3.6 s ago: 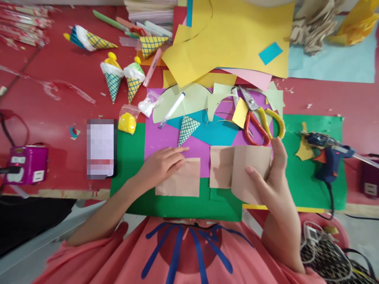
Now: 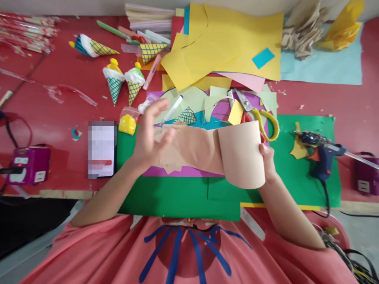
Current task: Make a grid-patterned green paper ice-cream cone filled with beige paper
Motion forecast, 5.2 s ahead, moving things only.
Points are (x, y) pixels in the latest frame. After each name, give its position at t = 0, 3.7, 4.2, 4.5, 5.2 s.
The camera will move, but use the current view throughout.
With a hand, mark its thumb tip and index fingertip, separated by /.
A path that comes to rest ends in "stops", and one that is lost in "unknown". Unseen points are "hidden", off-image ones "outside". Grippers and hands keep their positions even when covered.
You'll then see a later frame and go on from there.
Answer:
beige paper sheet: hidden (193, 135) (199, 139) (201, 136) (205, 132)
left hand: (179, 135)/(170, 105) (179, 129)/(179, 121) (188, 135)/(186, 126) (189, 137)/(188, 128) (185, 130)/(185, 128)

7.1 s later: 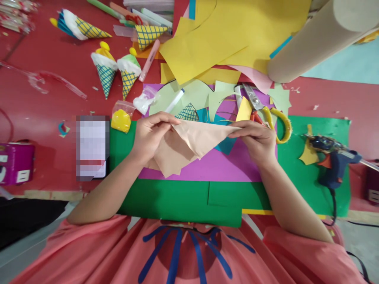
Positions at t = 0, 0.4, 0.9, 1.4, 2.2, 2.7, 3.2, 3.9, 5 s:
beige paper sheet: (201, 136) (202, 135) (208, 141) (211, 164) (196, 143) (195, 142) (197, 145) (195, 143) (199, 143)
left hand: (172, 123)/(178, 122) (171, 125)/(179, 126) (178, 131)/(182, 130) (200, 149)/(213, 157) (191, 142)/(197, 135) unknown
right hand: (237, 131)/(229, 136) (242, 130)/(235, 132) (232, 133)/(228, 119) (220, 142)/(221, 130) (212, 151)/(214, 147) (211, 156)/(212, 149) (208, 161)/(211, 158) (209, 151)/(215, 153) (213, 144)/(216, 154)

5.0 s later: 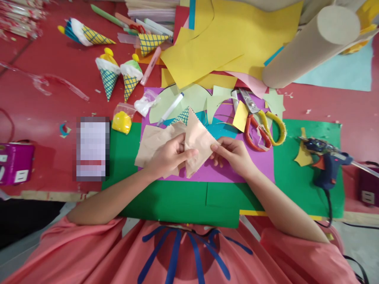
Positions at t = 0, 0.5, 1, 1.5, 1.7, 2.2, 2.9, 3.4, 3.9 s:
beige paper sheet: (198, 144) (200, 143) (201, 145) (199, 152) (199, 153) (203, 156) (208, 146) (206, 144) (207, 149)
left hand: (196, 150)/(194, 140) (194, 144)/(196, 141) (193, 143)/(197, 136) (192, 140)/(194, 142) (192, 141)/(193, 144) (190, 148)/(197, 156) (194, 149)/(199, 146) (193, 149)/(197, 144) (196, 152)/(195, 150)
right hand: (211, 145)/(214, 154) (212, 147)/(214, 150) (216, 142)/(216, 140) (219, 144)/(213, 141) (220, 145)/(213, 143) (223, 140)/(220, 140) (212, 146)/(209, 153) (208, 152)/(213, 159) (208, 154)/(207, 147)

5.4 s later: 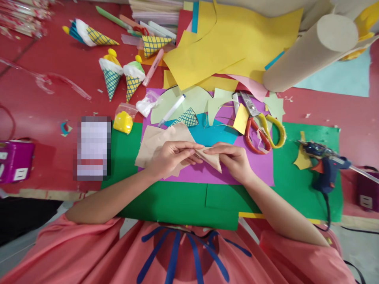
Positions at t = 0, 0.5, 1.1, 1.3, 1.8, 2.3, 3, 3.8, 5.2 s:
green grid-patterned paper cone: (188, 118) (188, 118) (188, 118) (188, 118) (188, 118) (188, 118) (190, 116) (202, 142) (210, 151)
beige paper sheet: (210, 158) (207, 150) (207, 155) (208, 154) (203, 153) (208, 150) (226, 130) (212, 146) hidden
left hand: (197, 150)/(202, 147) (195, 155)/(205, 152) (196, 160)/(207, 153) (194, 162)/(208, 157) (198, 160)/(203, 148) (194, 158)/(208, 153) (190, 123)/(191, 111) (208, 150)/(202, 132) (204, 145)/(211, 141)
right hand: (214, 152)/(206, 153) (210, 152)/(208, 143) (208, 156)/(205, 152) (210, 153)/(207, 149) (208, 152)/(204, 152) (209, 150)/(204, 146) (232, 133)/(228, 126) (216, 150)/(215, 147) (213, 152)/(211, 159)

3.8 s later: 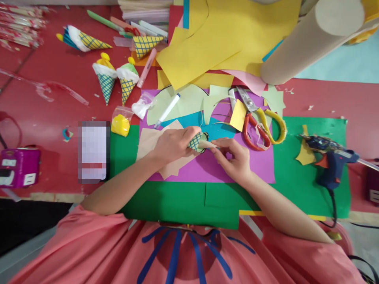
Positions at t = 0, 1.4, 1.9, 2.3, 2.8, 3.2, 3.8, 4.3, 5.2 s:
green grid-patterned paper cone: (197, 142) (206, 151) (221, 133) (219, 134) (219, 135) (217, 137) (216, 137) (202, 145) (199, 147)
left hand: (204, 150)/(198, 132) (201, 144)/(207, 140) (196, 130)/(195, 123) (197, 131)/(193, 129) (199, 132)/(195, 128) (199, 133)/(196, 132) (200, 134)/(199, 131) (195, 139)/(194, 138) (200, 145)/(194, 145)
right hand: (212, 150)/(210, 146) (209, 151)/(207, 158) (225, 133)/(228, 133) (222, 135)/(225, 135) (222, 136)/(226, 137) (219, 138)/(224, 138) (221, 139)/(221, 140) (217, 154)/(206, 151) (198, 168)/(196, 153)

